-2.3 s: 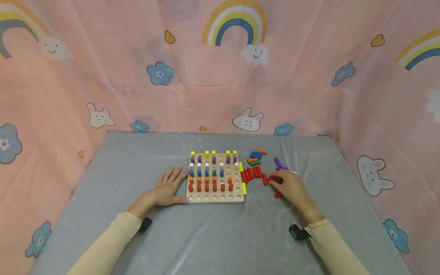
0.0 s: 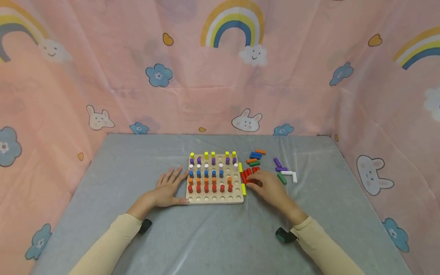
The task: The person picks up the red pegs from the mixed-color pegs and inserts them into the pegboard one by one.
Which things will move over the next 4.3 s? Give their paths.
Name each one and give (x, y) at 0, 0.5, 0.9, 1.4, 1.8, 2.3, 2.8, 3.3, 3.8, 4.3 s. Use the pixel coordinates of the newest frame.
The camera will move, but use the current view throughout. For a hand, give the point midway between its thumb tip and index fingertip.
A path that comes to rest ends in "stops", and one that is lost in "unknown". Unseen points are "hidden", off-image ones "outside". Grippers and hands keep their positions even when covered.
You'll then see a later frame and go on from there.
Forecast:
red peg: (248, 181) (243, 183) (240, 183) (238, 184) (238, 184) stops
right hand: (252, 183) (247, 184) (244, 184) (243, 185) (243, 185) (244, 186) (244, 186) (243, 187) (256, 174) (267, 169)

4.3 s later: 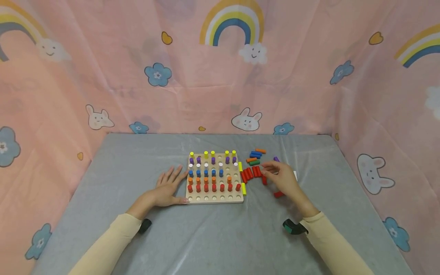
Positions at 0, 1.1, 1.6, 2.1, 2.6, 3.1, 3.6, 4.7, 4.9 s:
red peg: (265, 180) (264, 178) (263, 177) (264, 177) (260, 175) (250, 177) (240, 179) (222, 185) (219, 187)
right hand: (267, 168) (268, 176) (268, 176) (269, 175) (265, 174) (255, 176) (245, 180) (227, 186) (224, 188)

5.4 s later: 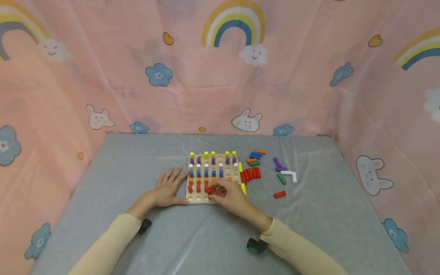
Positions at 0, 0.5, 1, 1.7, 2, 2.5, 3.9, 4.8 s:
red peg: (210, 191) (204, 191) (198, 193) (191, 194) stops
right hand: (215, 192) (208, 192) (203, 193) (196, 194) (195, 194) (194, 194) (196, 195) (212, 184)

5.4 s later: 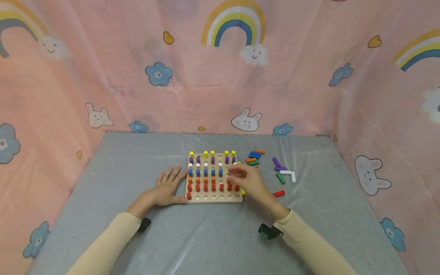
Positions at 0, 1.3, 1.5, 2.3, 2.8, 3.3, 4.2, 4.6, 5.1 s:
red peg: hidden (257, 171) (258, 170) (259, 170) (258, 170) (258, 169) (242, 174) (231, 181) (220, 187)
right hand: (234, 173) (261, 168) (262, 169) (263, 170) (263, 170) (262, 169) (247, 174) (236, 182) (224, 189)

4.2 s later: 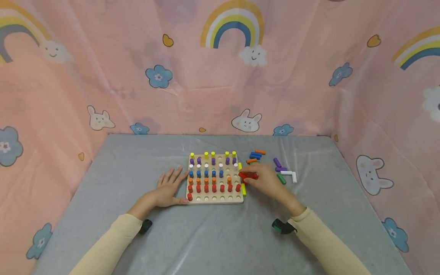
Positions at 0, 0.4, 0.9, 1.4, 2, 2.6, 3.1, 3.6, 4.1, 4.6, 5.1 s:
red peg: (243, 175) (231, 182) (220, 188) (210, 190) (203, 193) (199, 194) (198, 194) stops
right hand: (247, 175) (236, 183) (224, 189) (215, 191) (207, 194) (204, 194) (202, 195) (202, 196) (202, 196) (202, 196) (205, 194)

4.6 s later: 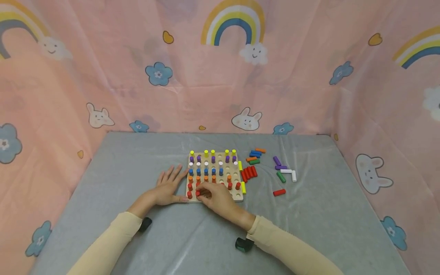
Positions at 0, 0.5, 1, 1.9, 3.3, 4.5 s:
right hand: (202, 195) (205, 192) (219, 182) (249, 165) (257, 169) (252, 168)

